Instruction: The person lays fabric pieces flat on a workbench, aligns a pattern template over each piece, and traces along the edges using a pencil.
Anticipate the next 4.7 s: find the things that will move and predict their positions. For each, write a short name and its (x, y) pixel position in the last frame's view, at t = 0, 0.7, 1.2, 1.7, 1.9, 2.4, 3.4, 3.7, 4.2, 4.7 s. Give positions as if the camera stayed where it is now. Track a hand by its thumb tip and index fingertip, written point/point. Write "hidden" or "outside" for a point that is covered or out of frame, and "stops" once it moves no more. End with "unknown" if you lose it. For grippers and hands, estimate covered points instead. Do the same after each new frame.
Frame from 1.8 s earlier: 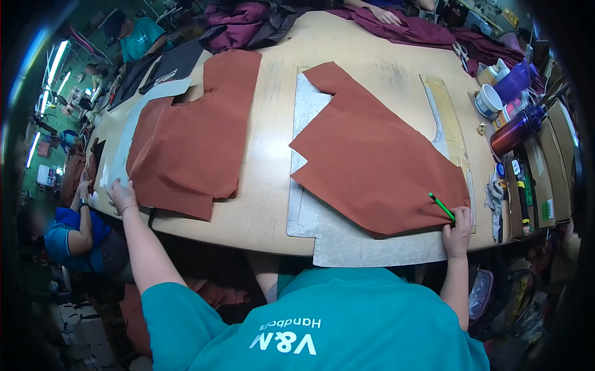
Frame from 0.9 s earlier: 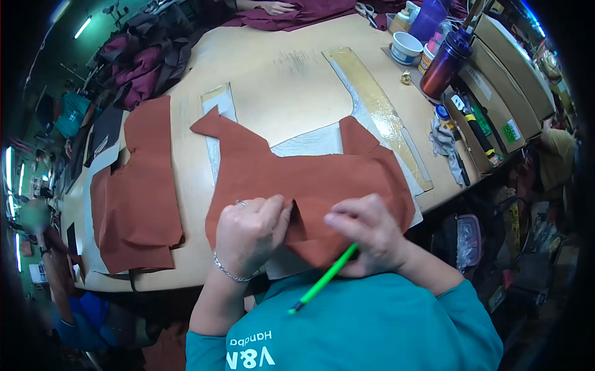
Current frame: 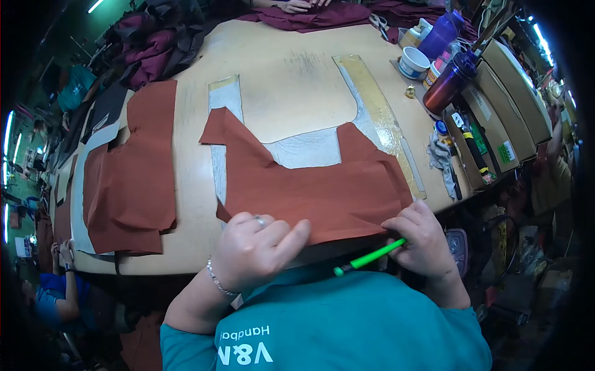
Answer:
rust-brown U-shaped fabric piece: (311, 199) (327, 236) (237, 6) (298, 172) (304, 177) (305, 175) (301, 174) (299, 186) (306, 184) (293, 188)
gray pattern template with yellow tape: (307, 151) (307, 151) (307, 151) (307, 151) (307, 151) (307, 151) (307, 151) (307, 151) (307, 151) (397, 203)
green pencil: (372, 257) (433, 238) (394, 229) (367, 223) (387, 210) (355, 171) (353, 170) (406, 174) (532, 210) (408, 149)
left hand: (288, 235)/(298, 222) (201, 229)/(212, 221) unknown
right hand: (392, 243)/(390, 223) (433, 206)/(428, 194) outside (391, 211)/(385, 201) (391, 222)/(396, 194) (369, 167)/(378, 165) (368, 169)/(375, 166) (378, 197)/(373, 202) (493, 264)/(510, 260) (407, 164)/(418, 161)

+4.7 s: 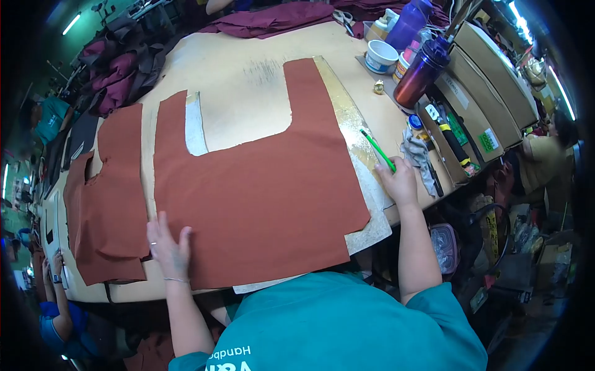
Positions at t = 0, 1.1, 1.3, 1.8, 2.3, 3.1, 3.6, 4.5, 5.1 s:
rust-brown U-shaped fabric piece: (260, 206) (267, 196) (267, 196) (267, 196) (267, 201) (235, 217) (246, 212) (245, 230) (229, 140)
gray pattern template with yellow tape: (372, 209) (376, 69) (363, 48) (343, 20) (286, 103) (281, 114) (281, 118) (277, 120) (277, 130)
green pencil: (378, 150) (481, 94) (476, 67) (457, 32) hidden hidden hidden (456, 66) (451, 51)
left hand: (187, 232)/(165, 213) (266, 208)/(241, 176) (323, 161)/(309, 133) (340, 120)/(320, 99) (291, 276)/(296, 246) (368, 196)/(362, 175) (353, 177)/(359, 162) (368, 202)/(369, 185) (271, 192)/(264, 172)
right hand: (379, 167)/(391, 162) (449, 91)/(450, 82) (444, 64)/(445, 56) (417, 25)/(419, 21) (411, 42)/(401, 30) (415, 44)/(406, 32) (411, 48)/(402, 37) (418, 70)/(404, 55) (409, 67)/(392, 58)

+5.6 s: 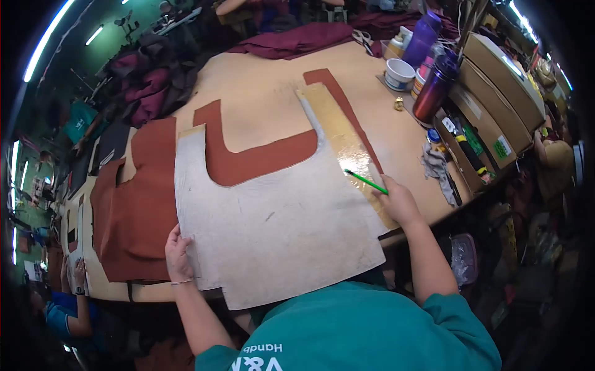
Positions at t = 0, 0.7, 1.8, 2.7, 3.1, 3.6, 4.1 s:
gray pattern template with yellow tape: (284, 223) (286, 197) (285, 198) (284, 202) (293, 198) (285, 196) (286, 198)
green pencil: (367, 182) (362, 152) (363, 151) (371, 153) (390, 152) (394, 143) (384, 152)
left hand: (187, 236)/(183, 222) (209, 209)/(197, 196) (211, 210)/(193, 196) (204, 216)/(187, 205) (220, 219)/(204, 211) (209, 213)/(201, 208) (213, 220)/(201, 205)
right hand: (375, 190)/(383, 176) (370, 162)/(379, 156) (370, 164)/(376, 153) (374, 173)/(384, 164) (384, 177)/(398, 169) (393, 165)/(396, 162) (381, 175)/(391, 169)

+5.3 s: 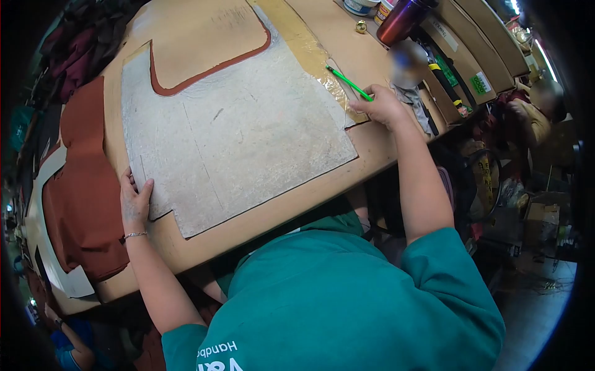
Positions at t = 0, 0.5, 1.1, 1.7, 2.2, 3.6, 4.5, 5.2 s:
gray pattern template with yellow tape: (237, 134) (234, 132) (233, 131) (236, 130) (236, 133) (234, 129) (236, 131) (211, 114)
green pencil: (350, 83) (351, 85) (352, 83) (356, 81) (355, 81) (358, 82) (360, 81) (119, 168)
left hand: (149, 180)/(133, 166) (151, 182)/(133, 167) (152, 179)/(133, 166) (152, 179)/(134, 162) (153, 181)/(133, 161) (159, 190)/(155, 168) (159, 190)/(155, 170) (187, 139)/(166, 116)
right hand: (349, 106)/(363, 96) (352, 108)/(362, 98) (355, 105)/(363, 98) (351, 110)/(362, 100) (351, 110)/(362, 99) (353, 111)/(362, 101) (359, 103)/(367, 104) (129, 200)/(132, 184)

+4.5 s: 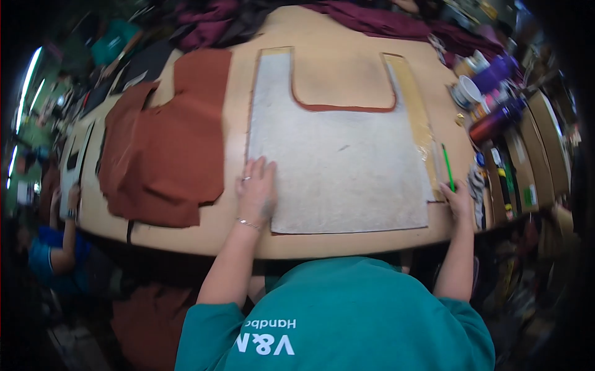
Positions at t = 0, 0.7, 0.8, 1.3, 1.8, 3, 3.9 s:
gray pattern template with yellow tape: (346, 167) (326, 143) stops
green pencil: (448, 168) (239, 145) (238, 149) (244, 130) (254, 51) (240, 150) (276, 21)
left hand: (268, 183)/(273, 166) (313, 156)/(300, 127) (313, 157)/(299, 127) (315, 152)/(303, 125) (313, 153)/(300, 126) (310, 158)/(297, 129) (312, 153)/(298, 128)
right hand: (441, 185)/(446, 187) (236, 177)/(243, 165) (236, 183)/(242, 171) (242, 157)/(246, 148) (250, 66)/(253, 63) (235, 184)/(242, 172) (262, 35)/(264, 35)

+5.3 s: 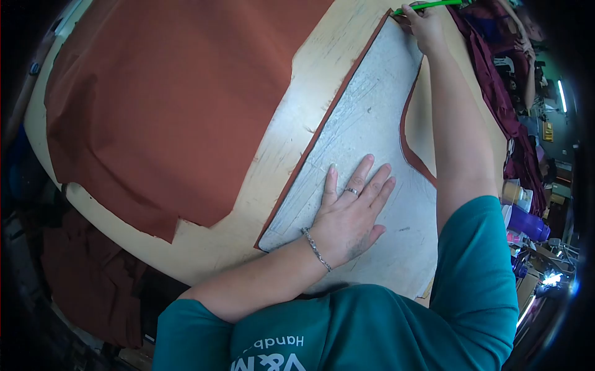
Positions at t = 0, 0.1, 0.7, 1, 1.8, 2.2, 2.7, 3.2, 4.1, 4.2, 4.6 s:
green pencil: (430, 6) (440, 12) (290, 174) (291, 176) (406, 36) (465, 40) (464, 57) (432, 4) (416, 10) (423, 15) (433, 27)
left hand: (381, 227)/(391, 182) (381, 227)/(391, 182) (379, 223)/(388, 176) (376, 222)/(386, 177) (381, 230)/(391, 184) (385, 231)/(394, 185) (424, 75)/(424, 55) (410, 47)/(405, 35) (413, 50)/(407, 30) stops
right hand: (403, 7)/(404, 8) (411, 5)/(413, 7) (257, 231)/(269, 214) (259, 230)/(274, 214) (370, 48)/(375, 43) (438, 21)/(436, 26) (445, 38)/(442, 43) outside/(411, 4) (415, 12)/(418, 13) (419, 16)/(422, 17) (422, 18)/(424, 19)

